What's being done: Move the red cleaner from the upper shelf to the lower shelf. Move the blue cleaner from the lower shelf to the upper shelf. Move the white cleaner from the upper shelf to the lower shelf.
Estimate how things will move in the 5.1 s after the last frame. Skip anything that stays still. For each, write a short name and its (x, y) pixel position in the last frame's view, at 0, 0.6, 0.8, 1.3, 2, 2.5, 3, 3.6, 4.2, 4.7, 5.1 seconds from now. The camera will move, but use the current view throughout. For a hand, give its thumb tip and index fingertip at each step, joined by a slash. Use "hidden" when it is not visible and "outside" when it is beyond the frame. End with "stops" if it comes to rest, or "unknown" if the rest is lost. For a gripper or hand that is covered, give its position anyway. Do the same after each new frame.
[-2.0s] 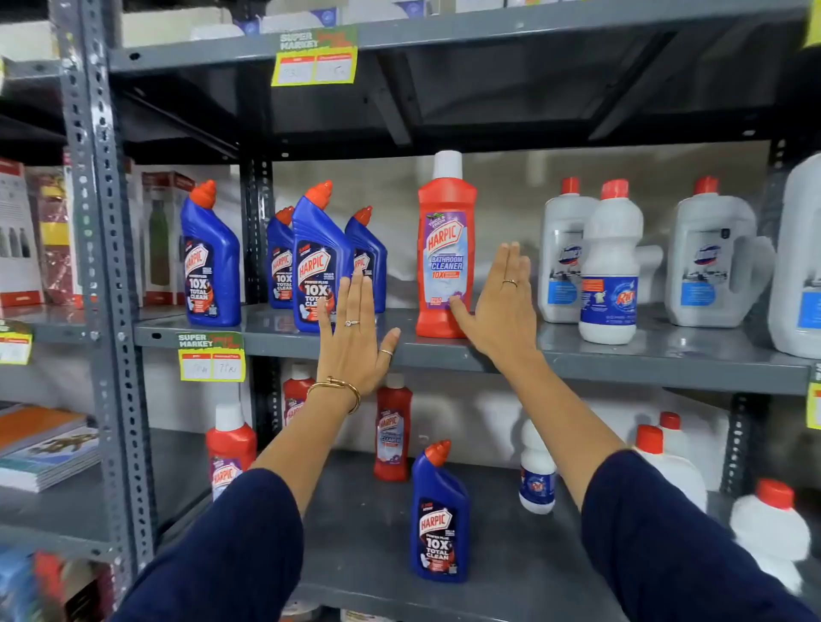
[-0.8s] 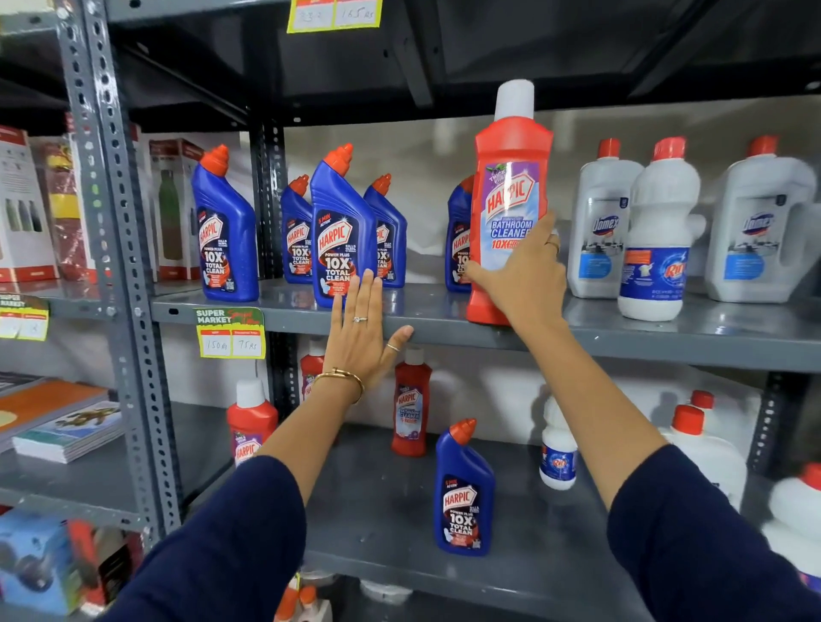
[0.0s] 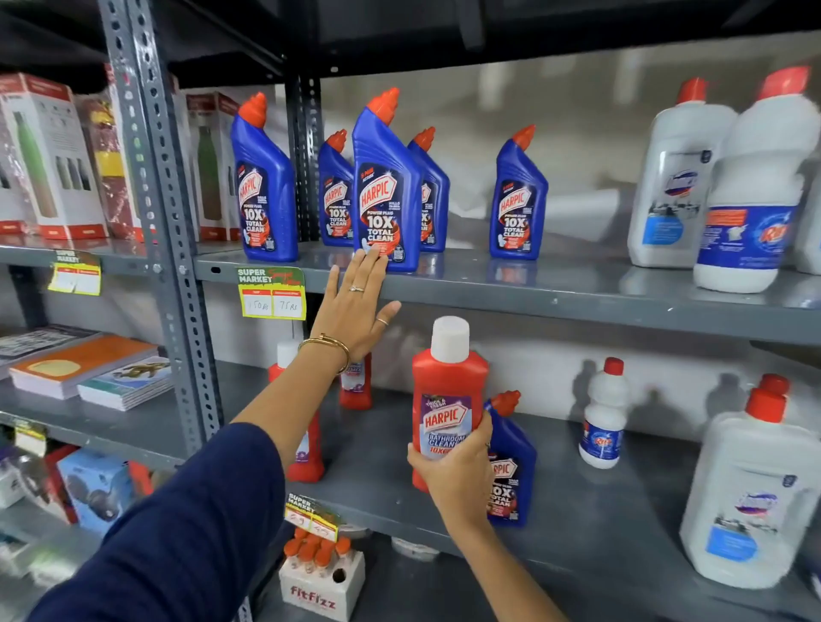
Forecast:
red Harpic bathroom cleaner bottle: (446, 410) (417, 425) (416, 422) (421, 430) stops
blue Harpic toilet cleaner bottle: (509, 464) (509, 464) (509, 464) (509, 464) (497, 454) (499, 462) (536, 407) (589, 181) (532, 192) (532, 191) (539, 192)
left hand: (395, 298)/(381, 251) (390, 299)/(381, 254) (390, 299)/(380, 254) (393, 300)/(381, 254) (464, 304)/(440, 257) (459, 306)/(440, 259) (463, 303)/(439, 259) (457, 301)/(440, 256) (455, 302)/(440, 257) (462, 303)/(440, 255) (534, 304)/(504, 253)
right hand: (402, 449)/(474, 414) (385, 460)/(442, 435) (383, 460)/(441, 434) (401, 471)/(440, 437) (463, 474)/(521, 442) (467, 473)/(524, 441) (496, 418)/(572, 376) (534, 196)/(657, 123) (490, 202)/(569, 148) (491, 211)/(579, 160) (600, 210)/(672, 178)

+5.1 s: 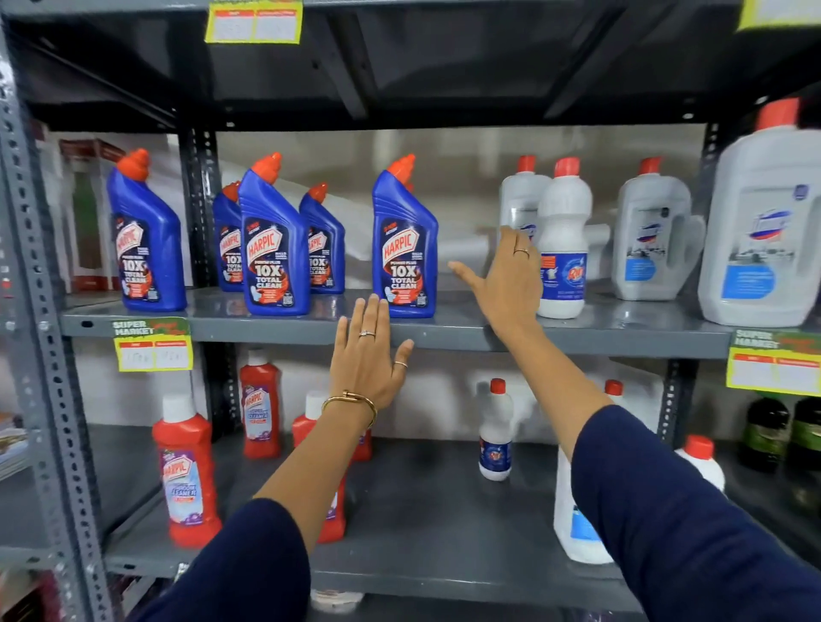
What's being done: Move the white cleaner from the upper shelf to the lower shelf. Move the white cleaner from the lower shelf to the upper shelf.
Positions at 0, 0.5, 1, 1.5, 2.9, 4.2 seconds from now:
small white Rin bottle with red cap: (563, 241) (562, 237) (570, 238) (641, 303) (521, 481) (525, 488)
large white Domex bottle with red cap: (577, 503) (577, 503) (577, 503) (577, 503) (577, 503) (618, 470)
left hand: (407, 338)/(380, 296) (492, 339)/(470, 292) (492, 342)/(469, 299) (493, 330)/(478, 293) (495, 335)/(474, 299) (526, 354)/(505, 301)
right hand: (453, 258)/(503, 233) (527, 283)/(588, 234) (542, 291)/(598, 239) (577, 359)/(660, 308) (491, 530)/(536, 485) (557, 500)/(620, 473)

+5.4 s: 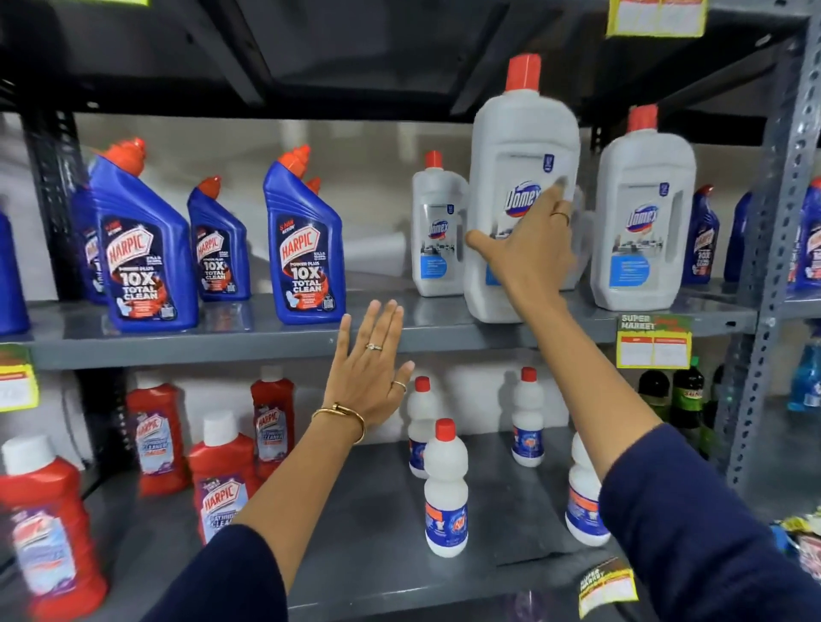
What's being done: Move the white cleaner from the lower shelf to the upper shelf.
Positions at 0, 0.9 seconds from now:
large white Domex bottle with red cap: (520, 199) (472, 218)
right hand: (466, 229)/(566, 178) (427, 249)/(502, 210)

